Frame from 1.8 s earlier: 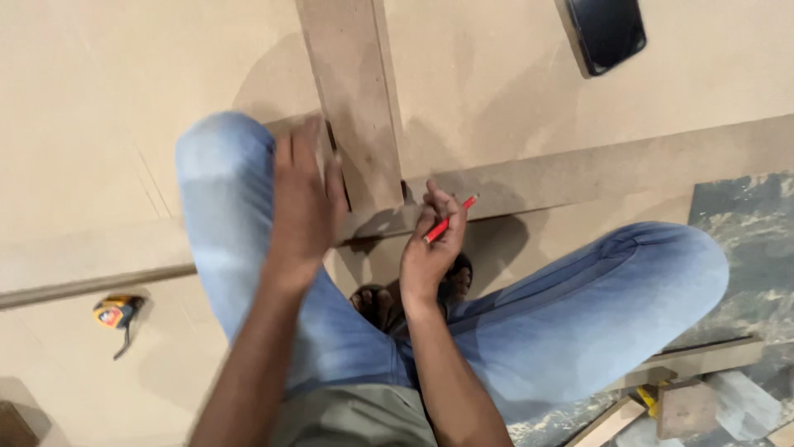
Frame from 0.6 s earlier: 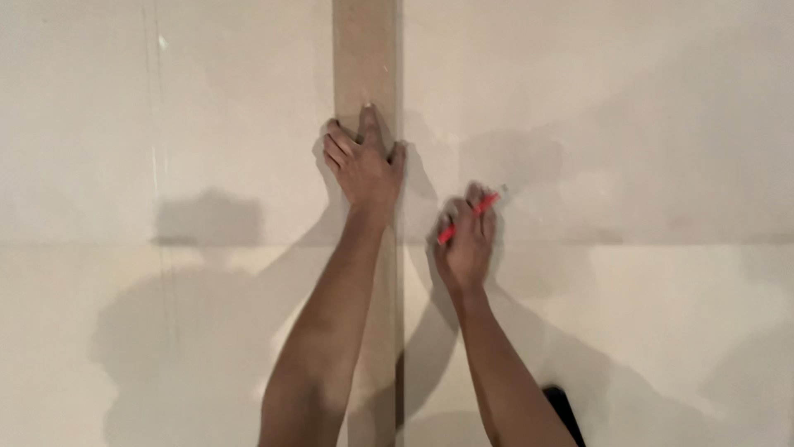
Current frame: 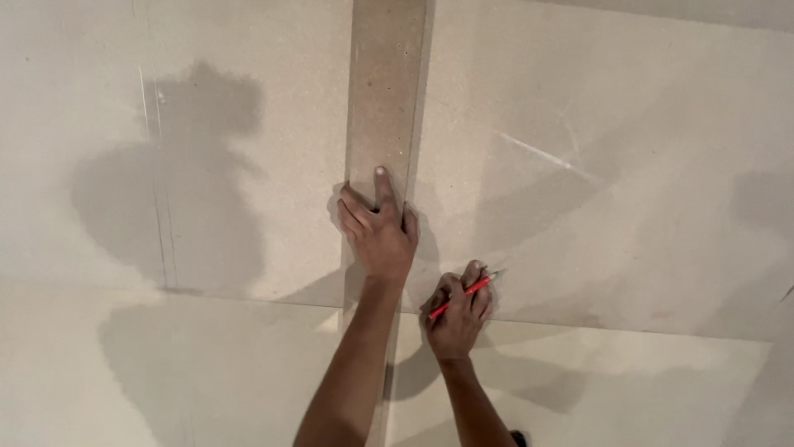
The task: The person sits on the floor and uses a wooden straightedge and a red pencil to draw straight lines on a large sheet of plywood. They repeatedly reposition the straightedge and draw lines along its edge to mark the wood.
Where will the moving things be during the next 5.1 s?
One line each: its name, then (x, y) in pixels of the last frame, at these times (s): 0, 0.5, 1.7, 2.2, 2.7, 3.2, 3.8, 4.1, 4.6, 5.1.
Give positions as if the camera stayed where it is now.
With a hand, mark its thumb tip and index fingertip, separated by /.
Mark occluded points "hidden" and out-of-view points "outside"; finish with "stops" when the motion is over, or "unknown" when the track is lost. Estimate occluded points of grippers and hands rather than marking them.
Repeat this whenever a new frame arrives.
long wooden straightedge: (385, 143) (373, 161) (384, 115) (384, 115) (379, 118) (379, 119) (376, 120) (375, 116) (382, 286) (382, 286)
red pencil: (462, 296) (461, 305) (461, 96) (454, 86) (439, 122) (439, 132) (434, 131) (434, 126) (447, 117) (443, 111)
left hand: (409, 213)/(381, 176) (402, 218)/(375, 179) (402, 186)/(404, 145) (400, 183)/(403, 144) (413, 187)/(387, 140) (406, 180)/(383, 138) (403, 181)/(380, 137) (406, 181)/(380, 135) (394, 170)/(382, 136) (395, 170)/(386, 136)
right hand: (442, 297)/(452, 279) (439, 305)/(452, 283) (454, 92)/(447, 78) (446, 84)/(439, 68) (434, 134)/(434, 108) (431, 132)/(442, 100) (423, 134)/(436, 102) (425, 133)/(436, 98) (443, 115)/(447, 84) (433, 106)/(425, 83)

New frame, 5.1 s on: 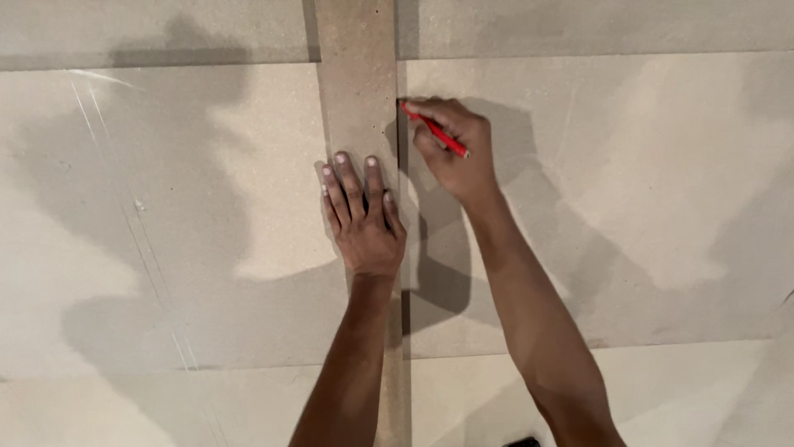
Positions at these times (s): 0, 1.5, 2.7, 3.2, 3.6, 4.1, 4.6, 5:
red pencil: (434, 129) (432, 245) (474, 85) (425, 303) (413, 348) outside outside (416, 395)
left hand: (387, 193)/(372, 157) (376, 176)/(363, 141) (409, 139)/(400, 94) (383, 220)/(379, 178) (372, 314)/(370, 288) (357, 320)/(355, 296) (363, 316)/(364, 289) (365, 301)/(367, 274)
right hand: (422, 123)/(410, 98) (421, 234)/(412, 213) (462, 76)/(454, 52) (411, 296)/(403, 280) (407, 347)/(394, 332) outside outside (400, 393)/(393, 379)

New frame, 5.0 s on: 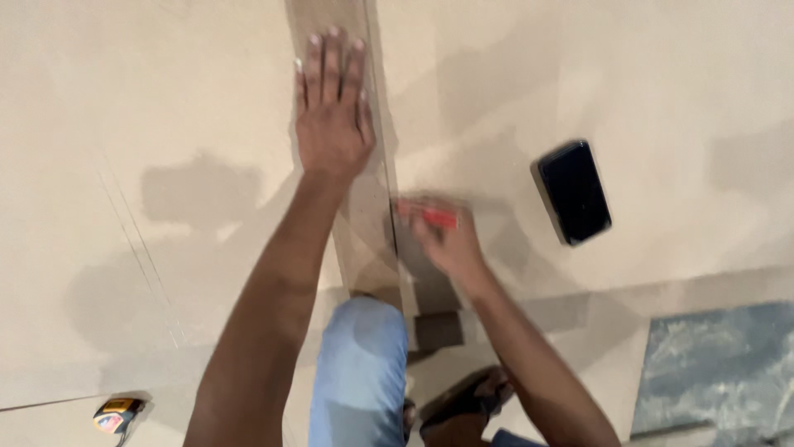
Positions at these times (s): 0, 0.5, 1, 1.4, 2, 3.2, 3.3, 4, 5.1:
long wooden straightedge: (363, 186) (363, 186) (363, 186) (363, 186) (381, 31) (477, 31) (488, 40) (410, 89) (413, 175)
red pencil: (428, 215) (408, 3) (470, 391) (612, 230) (544, 174) (559, 283) (542, 303) (472, 336) (481, 323)
black smartphone: (574, 192) (574, 192) (574, 192) (582, 216) (510, 167) (145, 219) stops
left hand: (358, 95)/(357, 43) (365, 97)/(360, 44) (361, 100)/(357, 64) (403, 217)/(358, 168) (430, 254)/(369, 231) (511, 270)/(473, 253) (517, 272)/(480, 253) (404, 276)/(403, 271) (396, 273)/(388, 253)
right hand: (410, 211)/(400, 204) outside (452, 384)/(446, 366) (560, 236)/(614, 210) (487, 196)/(546, 154) (530, 290)/(559, 267) (512, 297)/(550, 276) (437, 350)/(455, 323) (445, 339)/(459, 315)

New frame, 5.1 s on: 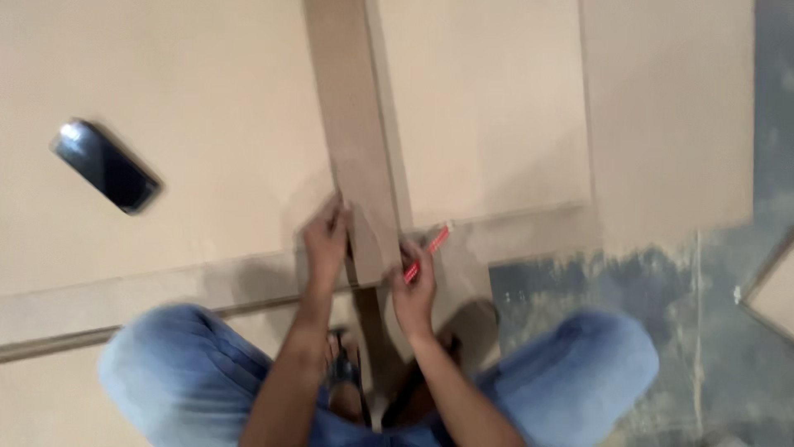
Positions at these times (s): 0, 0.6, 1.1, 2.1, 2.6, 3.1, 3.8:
long wooden straightedge: (352, 118) (364, 164) (364, 173) (365, 147) (364, 141) (316, 58) (316, 58)
red pencil: (427, 253) (426, 246) (424, 243) (426, 220) (425, 220) (461, 193) outside
left hand: (343, 210)/(336, 195) (347, 220)/(345, 215) (348, 221)/(347, 218) (352, 209)/(348, 197) (345, 201)/(341, 192) (337, 56)/(322, 17) (357, 87)/(343, 47)
right hand: (395, 272)/(406, 248) (396, 265)/(402, 238) (399, 265)/(405, 237) (401, 237)/(406, 224) (404, 243)/(410, 223) (448, 197)/(458, 176) outside

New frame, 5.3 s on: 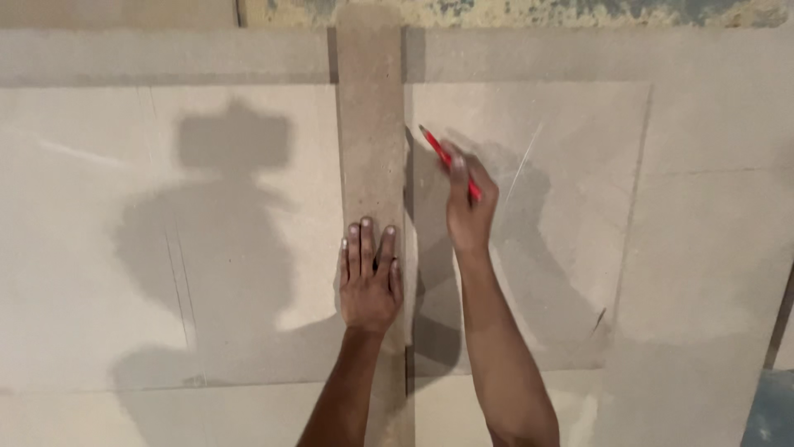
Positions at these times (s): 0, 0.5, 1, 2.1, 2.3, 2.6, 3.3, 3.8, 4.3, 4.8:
red pencil: (450, 163) (440, 107) (432, 109) (421, 103) (417, 112) (425, 196) (438, 300) (436, 71) (435, 198) (432, 332)
left hand: (393, 257)/(388, 223) (393, 260)/(388, 226) (393, 262)/(387, 229) (390, 265)/(384, 231) (387, 265)/(382, 231) (386, 265)/(380, 229) (388, 232)/(383, 194) (393, 237)/(388, 199) (386, 192)/(380, 150) (384, 417)/(386, 387)
right hand: (455, 164)/(446, 150) (431, 108)/(419, 98) (427, 111)/(416, 94) (411, 104)/(400, 87) (408, 114)/(398, 95) (413, 195)/(401, 180) (431, 296)/(421, 279) (423, 64)/(414, 44) (424, 196)/(413, 184) (422, 331)/(414, 318)

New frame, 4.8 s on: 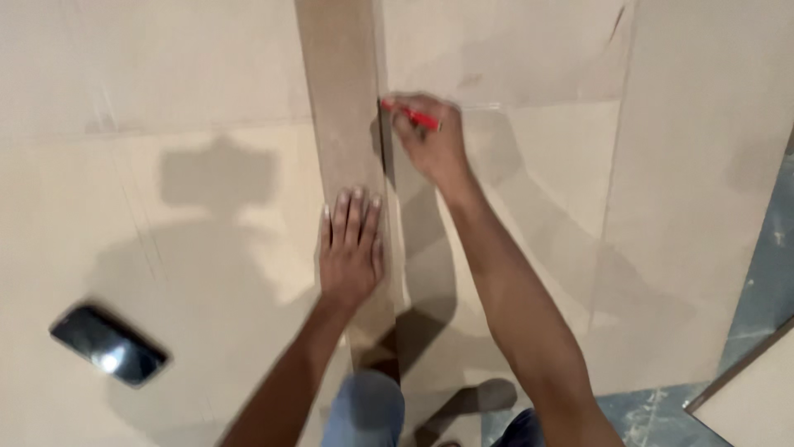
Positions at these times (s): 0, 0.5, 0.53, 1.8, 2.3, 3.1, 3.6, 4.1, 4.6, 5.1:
long wooden straightedge: (347, 130) (347, 130) (347, 130) (347, 130) (347, 130) (374, 180) (376, 171) (375, 197) (383, 278) (378, 283)
red pencil: (412, 114) (424, 370) (427, 388) (361, 38) (427, 399) (433, 415) (435, 399) (436, 407) (440, 391) (438, 381)
left hand: (377, 233)/(375, 195) (359, 223)/(352, 186) (357, 224)/(350, 187) (349, 223)/(342, 180) (359, 210)/(352, 173) (373, 331)/(362, 298) (371, 317)/(361, 283) (367, 319)/(356, 286) (368, 305)/(362, 274) (367, 297)/(362, 269)
right hand: (401, 115)/(391, 101) (419, 367)/(409, 354) (422, 386)/(412, 372) (350, 41)/(340, 31) (416, 394)/(408, 381) (414, 409)/(422, 392) (415, 393)/(422, 379) (414, 399)/(424, 384) (419, 387)/(426, 370) (420, 377)/(424, 362)

